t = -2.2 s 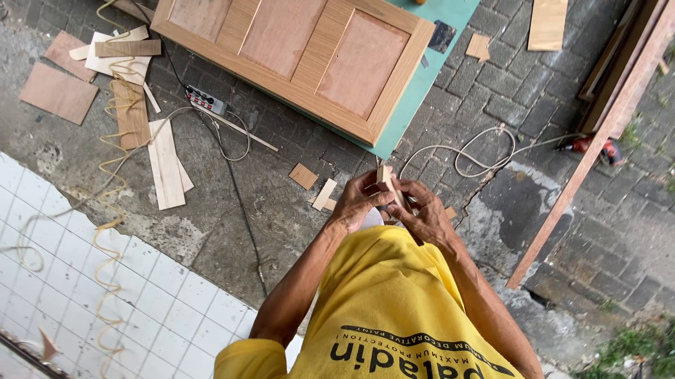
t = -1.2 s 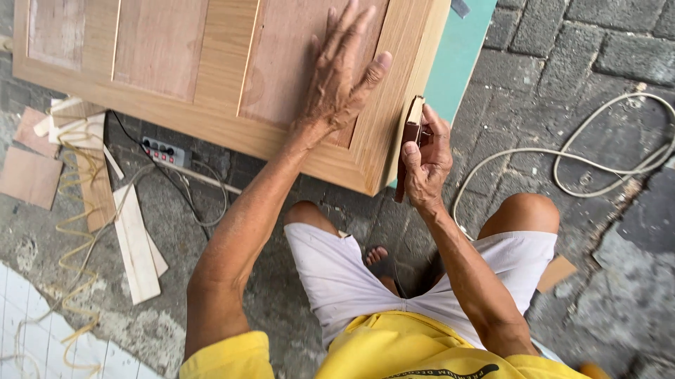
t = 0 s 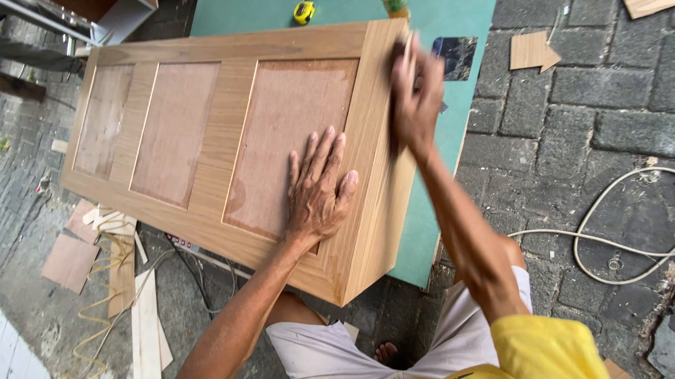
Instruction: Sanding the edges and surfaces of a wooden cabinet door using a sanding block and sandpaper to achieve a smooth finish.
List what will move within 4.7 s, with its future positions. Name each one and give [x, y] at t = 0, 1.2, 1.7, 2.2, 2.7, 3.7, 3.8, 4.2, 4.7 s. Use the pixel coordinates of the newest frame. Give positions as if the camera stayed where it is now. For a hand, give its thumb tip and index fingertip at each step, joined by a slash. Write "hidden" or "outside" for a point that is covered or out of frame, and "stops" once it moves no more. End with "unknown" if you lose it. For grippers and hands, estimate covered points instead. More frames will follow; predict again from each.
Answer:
wooden sanding block with sandpaper: [406, 74] [353, 286] [382, 173] [402, 82] [359, 291] [349, 299] [361, 255] [358, 298] [371, 285]
left hand: [352, 176]/[343, 136] [350, 173]/[343, 139] [348, 174]/[342, 137] [351, 176]/[344, 138] [310, 163]/[298, 128] [277, 185]/[265, 158] [280, 187]/[269, 160] stops
right hand: [402, 65]/[411, 40] [349, 309]/[360, 277] [383, 166]/[386, 158] [403, 63]/[405, 60] [352, 310]/[363, 266] [346, 308]/[325, 280] [359, 259]/[334, 239] [360, 292]/[330, 278] [376, 290]/[339, 270]

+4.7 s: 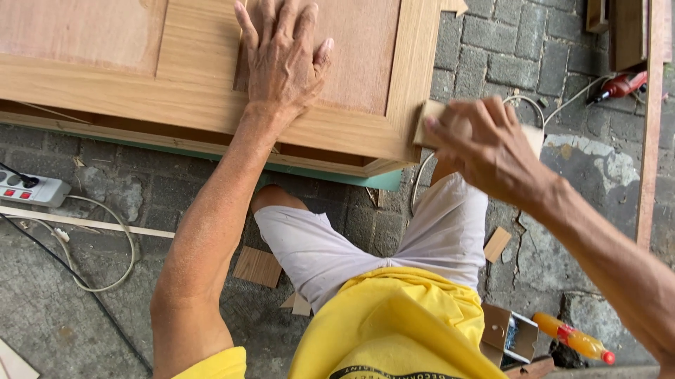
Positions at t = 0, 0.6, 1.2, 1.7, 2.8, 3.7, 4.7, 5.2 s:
wooden sanding block with sandpaper: [459, 131] [452, 155] outside outside outside outside [438, 157] [448, 78]
right hand: [446, 145]/[429, 119] [436, 170]/[422, 143] [424, 9]/outside outside outside outside [410, 171]/[407, 161] [427, 95]/[428, 71]

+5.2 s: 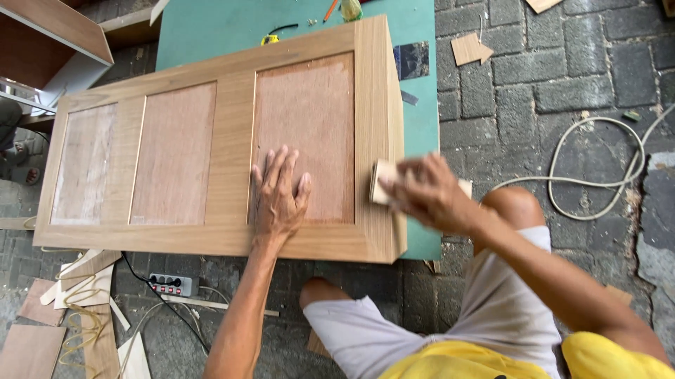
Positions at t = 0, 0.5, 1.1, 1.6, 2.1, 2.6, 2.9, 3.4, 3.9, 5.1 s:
wooden sanding block with sandpaper: [406, 186] [391, 45] [390, 26] [391, 91] [485, 132] [456, 133] [400, 165] [411, 72] [406, 43] [399, 192]
left hand: [306, 177]/[298, 152] [304, 184]/[295, 157] [305, 177]/[297, 154] [305, 174]/[294, 147] [387, 102]/[387, 72] [398, 153]/[396, 125] [402, 225]/[396, 190] [392, 199]/[392, 168] [395, 200]/[393, 171] [390, 277]/[361, 243]
right hand: [390, 204]/[384, 186] [379, 55]/[382, 36] [387, 32]/[388, 14] [392, 98]/[393, 73] [487, 122]/[484, 104] [450, 136]/[451, 112] [396, 185]/[391, 167] [397, 46]/[411, 65] [402, 35]/[400, 24] [414, 209]/[394, 188]

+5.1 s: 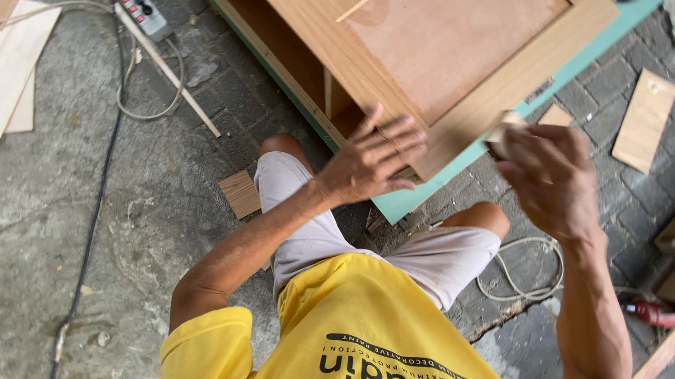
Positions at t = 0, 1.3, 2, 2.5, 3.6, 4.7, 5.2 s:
wooden sanding block with sandpaper: [512, 139] outside outside outside outside outside outside
left hand: [419, 189]/[427, 144] [404, 136]/[399, 131] [407, 152]/[391, 137] outside/[210, 12] outside outside outside
right hand: [501, 164]/[513, 132] outside outside outside outside outside outside

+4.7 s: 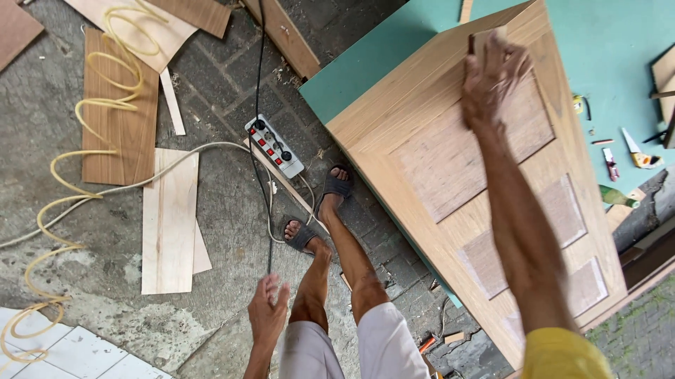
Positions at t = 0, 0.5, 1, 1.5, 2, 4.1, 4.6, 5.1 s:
wooden sanding block with sandpaper: [489, 58] [527, 35] [478, 83] [545, 5] [543, 15] [346, 165] [331, 176] [361, 86]
left hand: [293, 284]/[282, 275] [378, 141]/[370, 131] [380, 139]/[370, 133] [378, 142]/[366, 137] [375, 138]/[364, 134] [263, 141]/[257, 134] [328, 144]/[331, 133] [362, 97]/[359, 81]
right hand: [474, 65]/[487, 47] [529, 3]/outside [460, 71]/[473, 46] outside [517, 15]/outside [335, 183]/[347, 159] [355, 163]/[322, 156] [437, 149]/[432, 146]

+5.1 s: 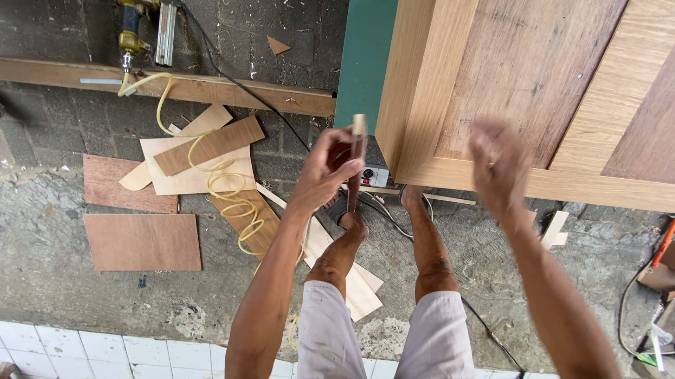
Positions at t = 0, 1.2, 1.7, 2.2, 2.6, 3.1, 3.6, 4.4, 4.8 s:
wooden sanding block with sandpaper: [356, 156] [440, 0] outside outside [409, 118] [397, 160] [416, 77] outside [413, 139]
left hand: [362, 169]/[353, 148] outside outside outside [411, 134]/[404, 108] [400, 172]/[395, 147] [419, 88]/[411, 60] outside [419, 152]/[413, 138]
right hand: [471, 137]/[466, 130] [498, 39]/outside [501, 36]/outside [498, 45]/outside [499, 44]/outside [498, 41]/outside [499, 42]/outside [504, 36]/outside [506, 36]/outside

